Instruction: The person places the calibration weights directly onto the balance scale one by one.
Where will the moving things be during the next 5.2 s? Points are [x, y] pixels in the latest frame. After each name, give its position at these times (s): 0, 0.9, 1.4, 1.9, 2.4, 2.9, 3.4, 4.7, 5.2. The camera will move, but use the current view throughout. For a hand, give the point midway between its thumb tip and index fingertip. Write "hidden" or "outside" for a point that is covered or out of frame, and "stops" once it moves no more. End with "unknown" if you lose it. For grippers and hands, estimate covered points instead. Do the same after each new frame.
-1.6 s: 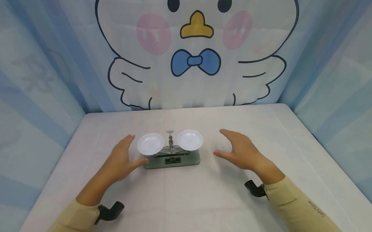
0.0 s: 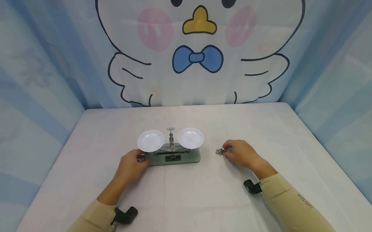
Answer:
medium silver calibration weight: [224, 151] [225, 145] [205, 130] [196, 133] [187, 136] [185, 137] stops
right hand: [224, 151] [226, 145] [205, 130] [196, 133] [188, 135] [185, 137] [197, 131] [222, 147] [222, 149]

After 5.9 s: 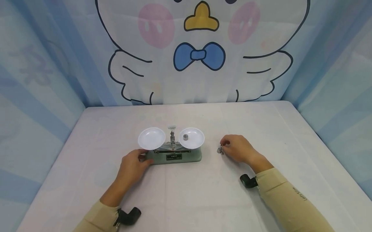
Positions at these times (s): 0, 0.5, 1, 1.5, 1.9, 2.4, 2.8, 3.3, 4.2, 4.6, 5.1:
small silver calibration weight: [221, 146] [214, 137] [198, 131] [191, 131] [188, 133] stops
right hand: [222, 145] [215, 137] [199, 131] [192, 131] [189, 133] [190, 132] [202, 126] [217, 137] [223, 149] stops

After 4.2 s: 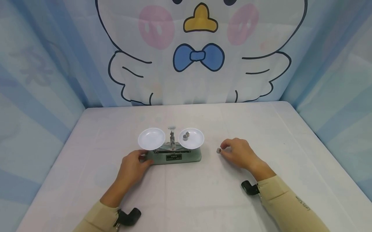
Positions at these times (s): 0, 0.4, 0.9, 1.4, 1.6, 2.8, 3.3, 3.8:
tiny silver calibration weight: [222, 152] [222, 151] [222, 151] [222, 150] [223, 148] [214, 138] [204, 133] [195, 133]
right hand: [222, 149] [223, 151] [223, 152] [223, 150] [224, 147] [215, 136] [205, 132] [197, 133]

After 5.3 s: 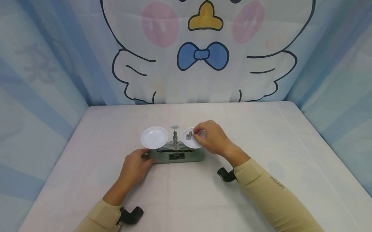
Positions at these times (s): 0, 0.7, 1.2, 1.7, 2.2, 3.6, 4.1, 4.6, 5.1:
small silver calibration weight: [222, 151] [222, 151] [222, 151] [222, 151] [222, 151] [219, 147] [214, 142] [209, 138] [203, 137]
right hand: [195, 134] [197, 132] [210, 130] [221, 143] [222, 148] [218, 146] [215, 142] [209, 137] [205, 137]

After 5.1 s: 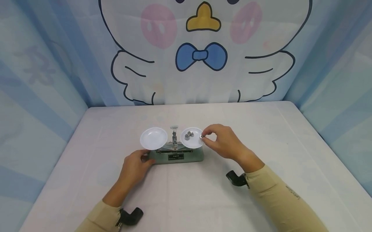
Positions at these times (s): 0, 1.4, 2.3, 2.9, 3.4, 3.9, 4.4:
small silver calibration weight: [202, 137] [193, 137] stops
right hand: [204, 137] [194, 136] [216, 134] [234, 143] [236, 146] stops

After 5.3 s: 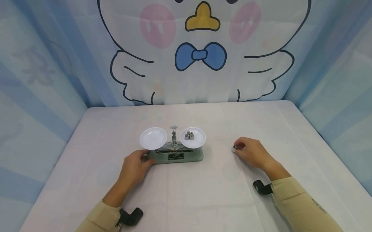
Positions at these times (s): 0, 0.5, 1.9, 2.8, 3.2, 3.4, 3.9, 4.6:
large silver calibration weight: [235, 148] [229, 143] [182, 121] [154, 132] [152, 134] stops
right hand: [236, 147] [228, 142] [183, 122] [154, 132] [153, 133] [153, 134] [152, 134] [170, 126]

